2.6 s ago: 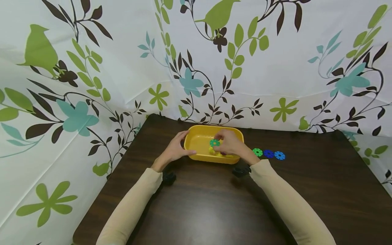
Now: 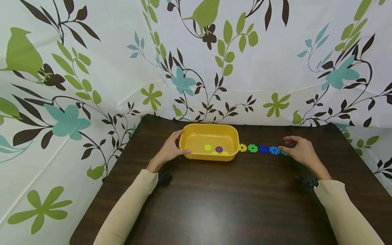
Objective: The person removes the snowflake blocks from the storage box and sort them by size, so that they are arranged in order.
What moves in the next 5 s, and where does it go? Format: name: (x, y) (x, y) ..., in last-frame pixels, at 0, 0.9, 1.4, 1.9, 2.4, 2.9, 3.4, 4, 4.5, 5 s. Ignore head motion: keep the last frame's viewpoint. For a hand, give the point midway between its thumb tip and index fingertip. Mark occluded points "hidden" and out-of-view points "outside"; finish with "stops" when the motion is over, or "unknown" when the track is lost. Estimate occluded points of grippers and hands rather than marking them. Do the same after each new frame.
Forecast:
small lime-yellow snowflake block: (208, 147) (208, 147) (208, 147) (207, 147) (209, 144) (220, 140) (246, 137) (273, 141) (292, 145) (296, 150)
right hand: (282, 144) (212, 145) (205, 152) (205, 150) (206, 146) (219, 142) (244, 139) (274, 142) (294, 146) (298, 151)

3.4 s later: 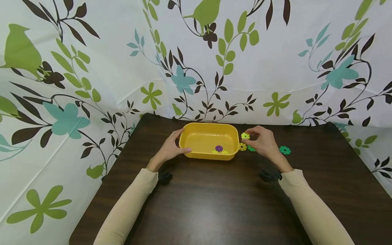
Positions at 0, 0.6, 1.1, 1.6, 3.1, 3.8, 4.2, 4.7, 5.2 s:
small lime-yellow snowflake block: (246, 136) (273, 140) (292, 144) (296, 150) stops
right hand: (244, 138) (273, 141) (293, 145) (298, 150) (238, 138) (218, 146) (217, 150) stops

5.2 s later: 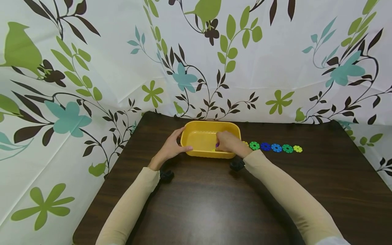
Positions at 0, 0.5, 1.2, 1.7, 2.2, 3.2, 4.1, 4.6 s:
purple snowflake block: (217, 144) (217, 143) (218, 138) (223, 136) (239, 136) (294, 140) (308, 147) (308, 147)
right hand: (216, 148) (214, 147) (214, 143) (221, 139) (237, 138) (295, 140) (310, 148) (312, 148)

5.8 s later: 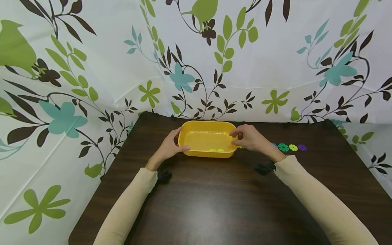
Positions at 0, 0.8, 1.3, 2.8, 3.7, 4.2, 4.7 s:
small lime-yellow snowflake block: (220, 150) (220, 150) hidden (219, 147) (241, 134) (268, 135) (301, 139)
right hand: (231, 140) (224, 147) (219, 149) (218, 150) (242, 135) (269, 136) (303, 139)

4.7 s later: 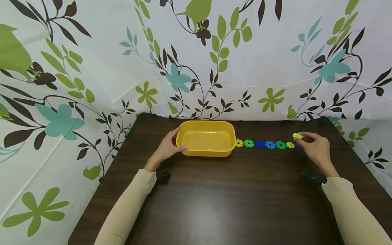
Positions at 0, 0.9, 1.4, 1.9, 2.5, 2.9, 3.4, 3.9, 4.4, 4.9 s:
small lime-yellow snowflake block: (298, 136) (308, 143) stops
small lime-yellow snowflake block: (209, 150) (209, 150) (209, 150) (209, 150) (209, 150) hidden hidden hidden (213, 147) (218, 141)
right hand: (300, 137) (313, 144) (306, 136) (260, 129) (215, 144) (209, 150) (210, 151) (211, 151) (212, 150) (215, 143)

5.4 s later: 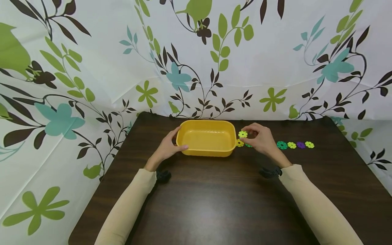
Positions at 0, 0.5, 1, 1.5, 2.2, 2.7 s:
small lime-yellow snowflake block: (243, 135) (278, 133) (305, 135) (318, 141) stops
right hand: (242, 136) (278, 133) (306, 135) (322, 141) (323, 143) (326, 137)

